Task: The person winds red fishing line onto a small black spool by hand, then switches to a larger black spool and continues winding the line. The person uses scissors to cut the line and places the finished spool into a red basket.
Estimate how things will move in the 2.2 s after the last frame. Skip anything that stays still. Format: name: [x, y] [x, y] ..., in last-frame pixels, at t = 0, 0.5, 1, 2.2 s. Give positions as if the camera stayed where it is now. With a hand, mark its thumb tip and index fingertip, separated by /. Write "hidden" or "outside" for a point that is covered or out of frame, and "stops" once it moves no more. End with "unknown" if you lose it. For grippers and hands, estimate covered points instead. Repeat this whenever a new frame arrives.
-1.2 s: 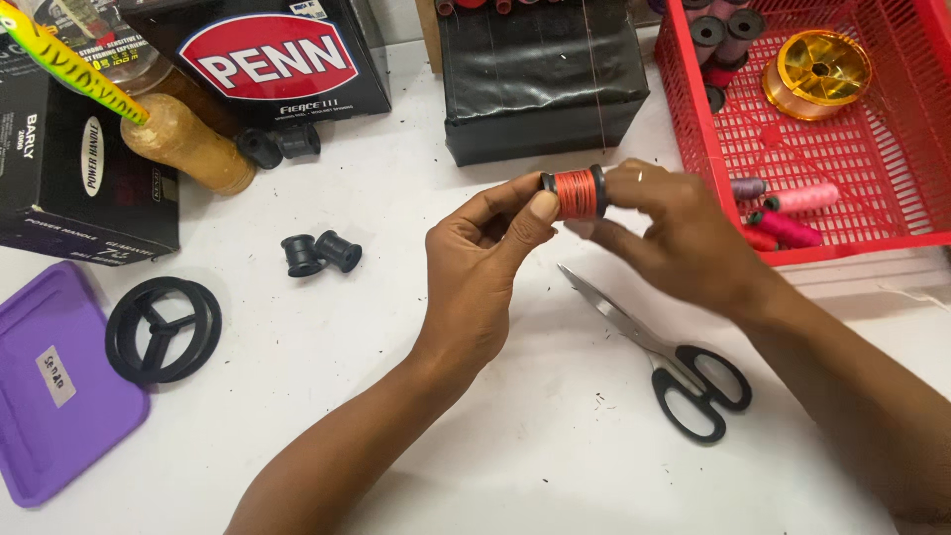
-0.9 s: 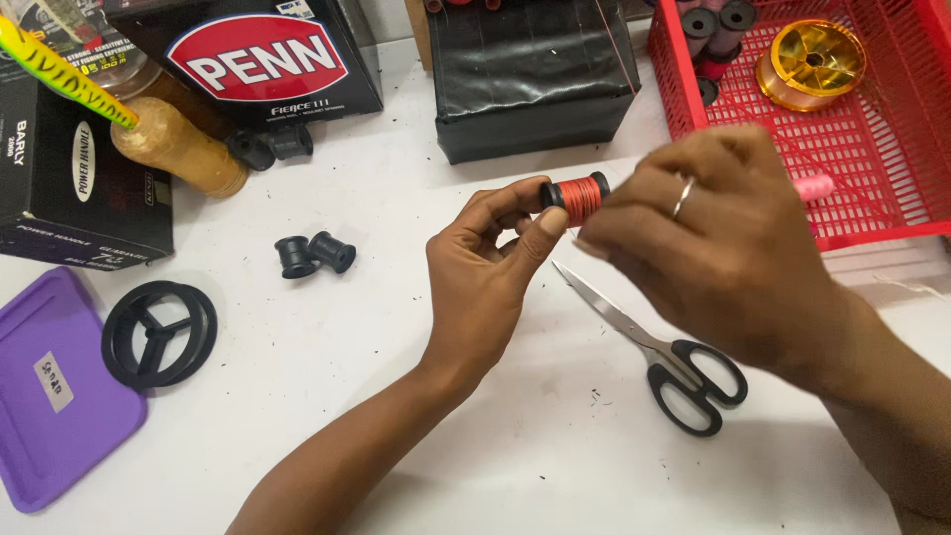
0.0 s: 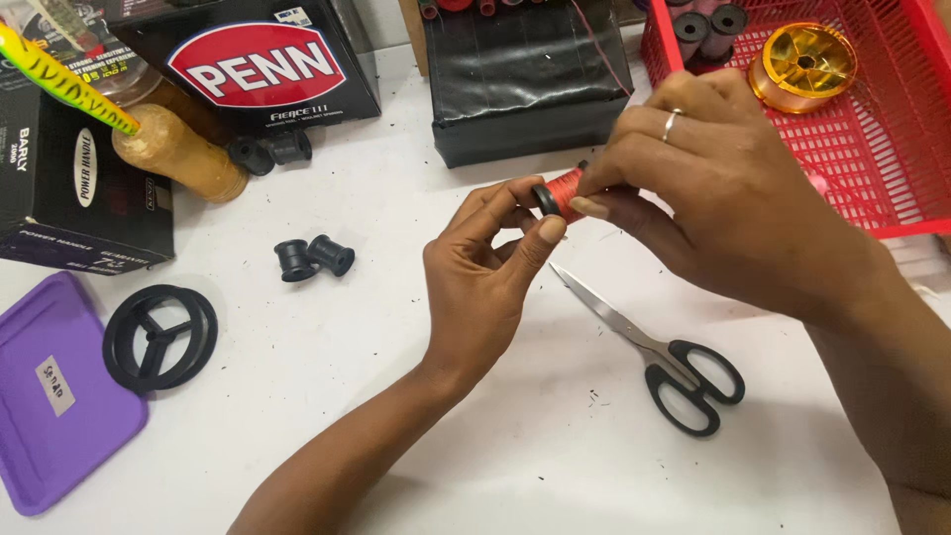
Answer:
small black spool with red line: [563, 195] [600, 215] [579, 199] [569, 192]
left hand: [560, 223]/[551, 184] [574, 241]/[566, 185] [564, 229]/[553, 177] [545, 220]/[534, 161]
right hand: [576, 195]/[592, 191] [566, 167]/[578, 173] [592, 206]/[606, 206] [559, 208]/[553, 190]

